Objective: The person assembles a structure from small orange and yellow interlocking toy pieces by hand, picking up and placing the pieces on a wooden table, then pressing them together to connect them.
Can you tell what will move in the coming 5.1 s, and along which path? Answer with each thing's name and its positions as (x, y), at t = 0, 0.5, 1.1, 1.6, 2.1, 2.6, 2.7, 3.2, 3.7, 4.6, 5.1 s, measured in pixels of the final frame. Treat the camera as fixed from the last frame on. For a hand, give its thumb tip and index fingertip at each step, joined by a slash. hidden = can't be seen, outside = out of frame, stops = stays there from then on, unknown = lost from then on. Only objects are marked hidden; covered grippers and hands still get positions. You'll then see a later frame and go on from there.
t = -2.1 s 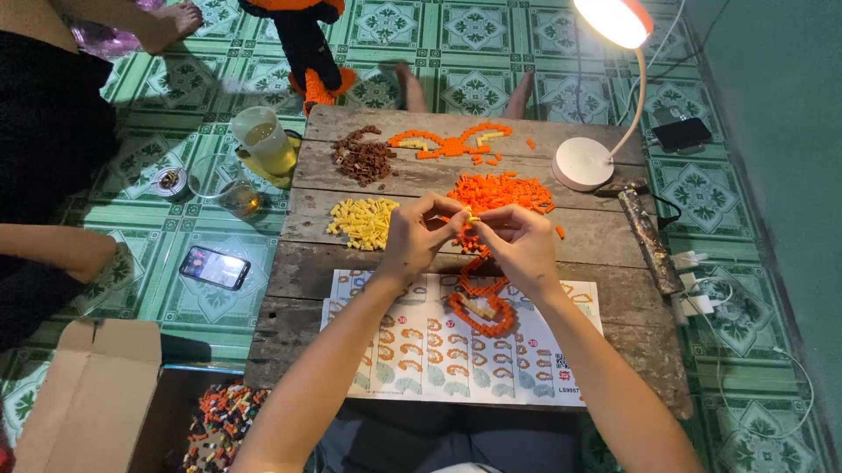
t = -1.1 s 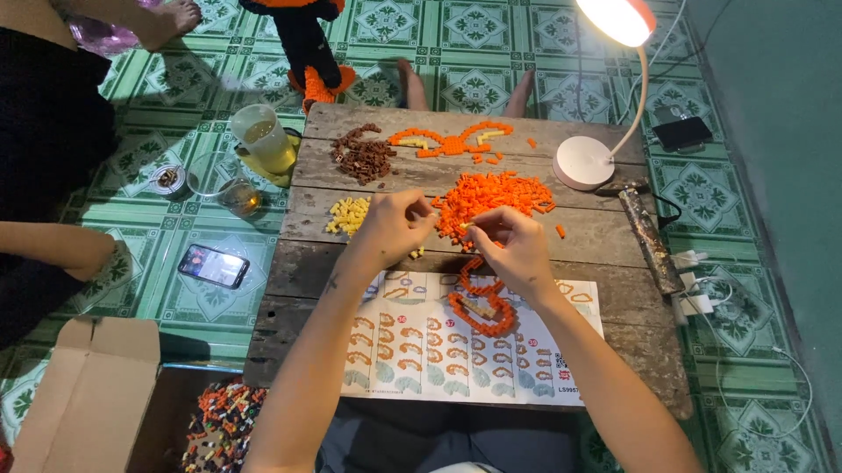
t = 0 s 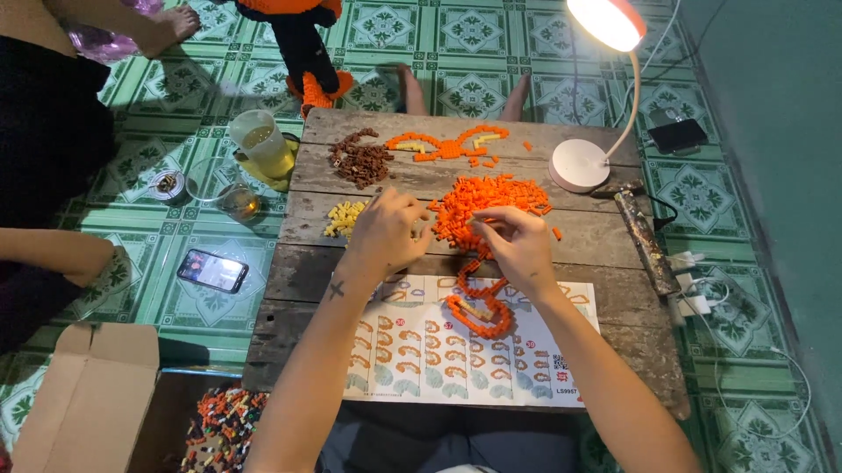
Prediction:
curved orange brick assembly: (476, 277) (476, 277) (476, 277) (473, 275) (458, 221) (447, 216) (445, 218) (443, 213) (445, 214) stops
left hand: (427, 227)/(424, 222) (464, 230)/(467, 227) (434, 206)/(436, 206) (399, 217)/(393, 223) (457, 219)/(460, 212) (466, 227)/(459, 194) (467, 228)/(460, 195) (457, 223)/(455, 197) (457, 224)/(456, 195) (464, 223)/(455, 200) (461, 221)/(459, 206)
right hand: (479, 225)/(474, 215) (475, 226)/(474, 214) (473, 240)/(470, 232) (476, 271)/(470, 259) (508, 200)/(495, 202) (490, 223)/(487, 213) (491, 225)/(486, 216) (500, 215)/(491, 198) (483, 229)/(477, 224) (496, 219)/(487, 212) (484, 229)/(480, 219)

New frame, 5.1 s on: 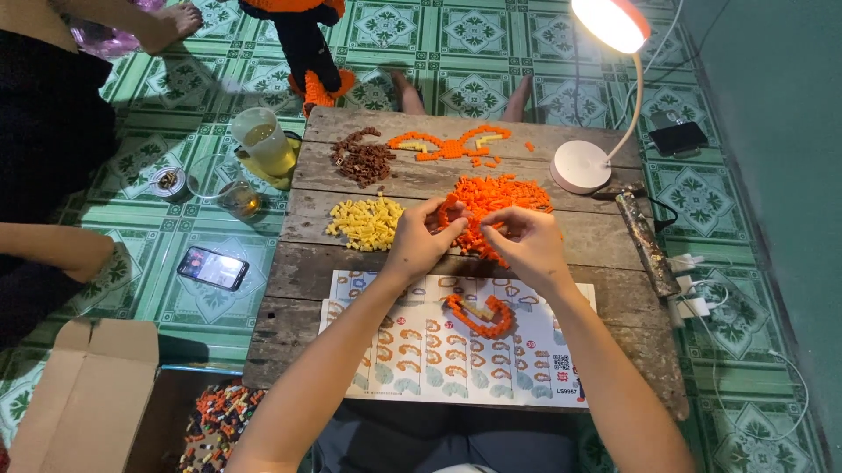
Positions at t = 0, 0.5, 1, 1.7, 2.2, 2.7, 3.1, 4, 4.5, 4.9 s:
curved orange brick assembly: (454, 218) (461, 219) (461, 217) (462, 217) (456, 219) (464, 224) (468, 224) (467, 228) (479, 242) (475, 231)
right hand: (487, 230)/(483, 219) (485, 225)/(481, 216) (489, 225)/(486, 211) (484, 227)/(479, 216) (503, 217)/(489, 205) (483, 225)/(479, 215) (488, 221)/(480, 209) (502, 215)/(497, 205) (485, 233)/(482, 223) (484, 222)/(480, 214)

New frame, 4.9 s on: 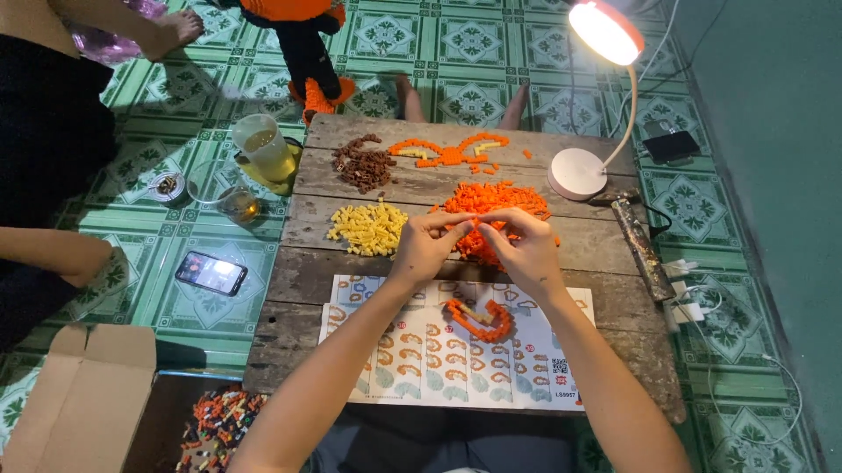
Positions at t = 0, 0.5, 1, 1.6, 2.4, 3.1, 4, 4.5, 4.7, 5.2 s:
curved orange brick assembly: (474, 234) (476, 239) (472, 235) (471, 236) (456, 232) (443, 223) (475, 239) stops
orange and yellow curved brick assembly: (480, 321) (480, 321) (480, 321) (480, 321) (480, 321) (476, 305) (489, 245) (490, 246) (488, 246) (483, 249)
left hand: (467, 223)/(472, 211) (472, 235)/(477, 225) (474, 225)/(477, 212) (471, 227)/(476, 219) (466, 221)/(474, 202) (455, 213)/(463, 207) (481, 255)/(488, 233) stops
right hand: (482, 225)/(479, 217) (487, 222)/(489, 215) (487, 227)/(484, 219) (484, 234)/(482, 224) (487, 256)/(491, 247) (469, 307)/(465, 298) (479, 257)/(485, 214) (476, 259)/(470, 211) (475, 259)/(467, 213) (475, 258)/(463, 217)

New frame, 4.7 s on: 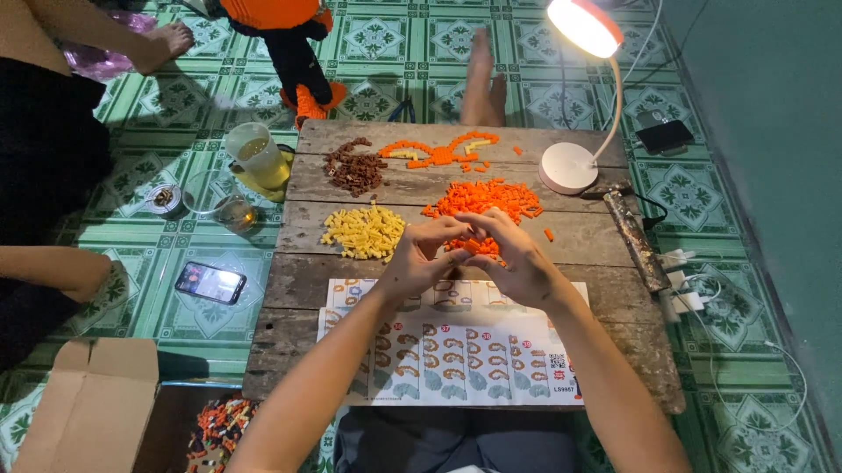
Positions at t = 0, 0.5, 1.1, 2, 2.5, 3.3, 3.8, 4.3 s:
curved orange brick assembly: (470, 240) (472, 242) (482, 246) (475, 216) (447, 226) (454, 223) (457, 230) (449, 226)
orange and yellow curved brick assembly: (479, 246) (475, 248) (453, 243) (457, 314) stops
small yellow brick strip: hidden hidden hidden (483, 214) (460, 228) (459, 224) (464, 234) (442, 226)
left hand: (473, 254)/(482, 228) (473, 252)/(484, 234) (451, 226)/(458, 219) (480, 250)/(478, 234) (462, 232)/(457, 212) (468, 233)/(456, 221) (471, 240)/(464, 244) (464, 235)/(455, 230)
right hand: (467, 258)/(457, 213) (468, 258)/(454, 217) (483, 252)/(475, 224) (508, 212)/(516, 189) (479, 231)/(474, 223) (481, 236)/(478, 220) (479, 229)/(478, 213) (477, 226)/(477, 215)

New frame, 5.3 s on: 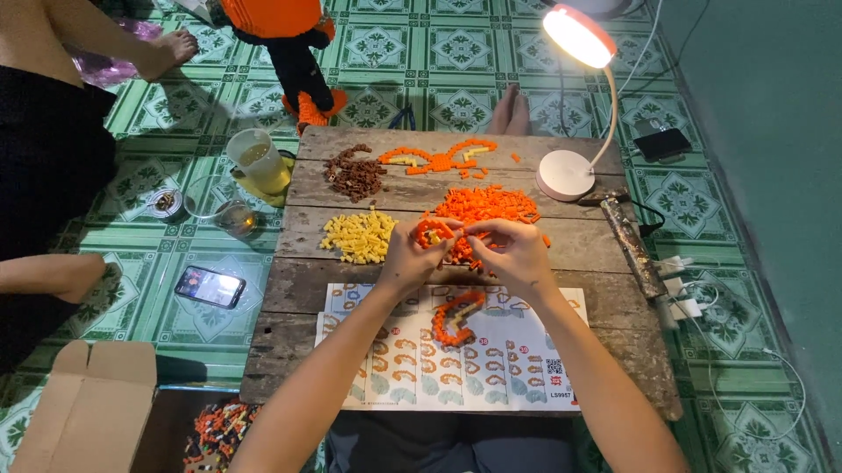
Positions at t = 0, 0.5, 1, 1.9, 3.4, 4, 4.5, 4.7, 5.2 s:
curved orange brick assembly: (438, 235) (447, 236) (446, 230) (474, 237) (417, 288) stops
small yellow brick strip: (434, 236) (447, 240) (461, 239) (488, 237) (460, 236) (462, 233) (459, 231) (464, 231) (453, 232)
left hand: (457, 234)/(462, 222) (469, 244)/(466, 233) (464, 230)/(461, 222) (462, 229)/(463, 216) (456, 239)/(457, 225) (457, 234)/(457, 230) (450, 232)/(448, 231) (420, 226)/(419, 228) (434, 235)/(437, 226)
right hand: (472, 241)/(468, 230) (487, 222)/(488, 213) (475, 244)/(466, 236) (464, 242)/(472, 220) (467, 242)/(468, 230) (470, 238)/(462, 223) (470, 239)/(471, 224) (471, 239)/(469, 224) (467, 236)/(463, 222)

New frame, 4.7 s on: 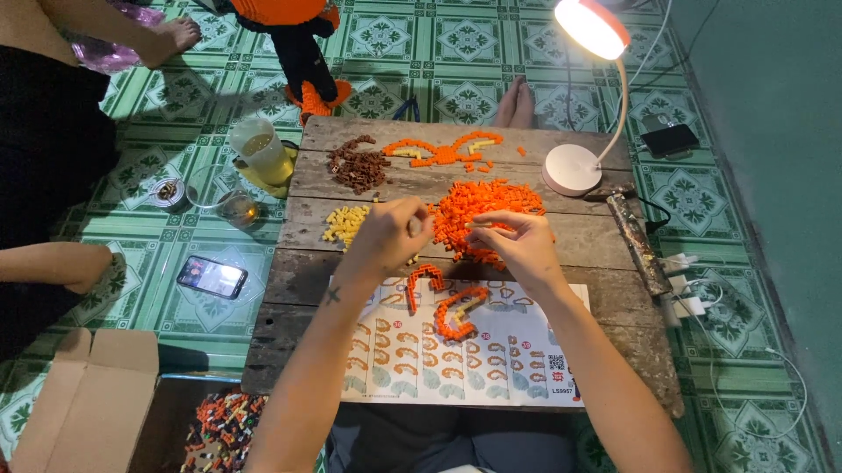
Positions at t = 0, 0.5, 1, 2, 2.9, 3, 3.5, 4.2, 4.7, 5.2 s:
curved orange brick assembly: (421, 281) (421, 281) (421, 281) (429, 278) (443, 214) (441, 212) (447, 218) (450, 214) (455, 217) (458, 219)
left hand: (426, 220)/(425, 222) (439, 229)/(443, 221) (448, 231)/(455, 218) (402, 228)/(401, 222) (456, 224)/(447, 207) (455, 222)/(446, 202) (456, 224)/(452, 210) (455, 219)/(452, 208) (460, 222)/(453, 216) (457, 222)/(455, 208)
right hand: (477, 234)/(475, 220) (472, 231)/(469, 217) (468, 232)/(464, 223) (438, 280)/(435, 259) (477, 231)/(470, 226) (476, 230)/(469, 223) (474, 230)/(470, 220) (484, 221)/(476, 206) (475, 231)/(479, 223) (473, 225)/(471, 215)

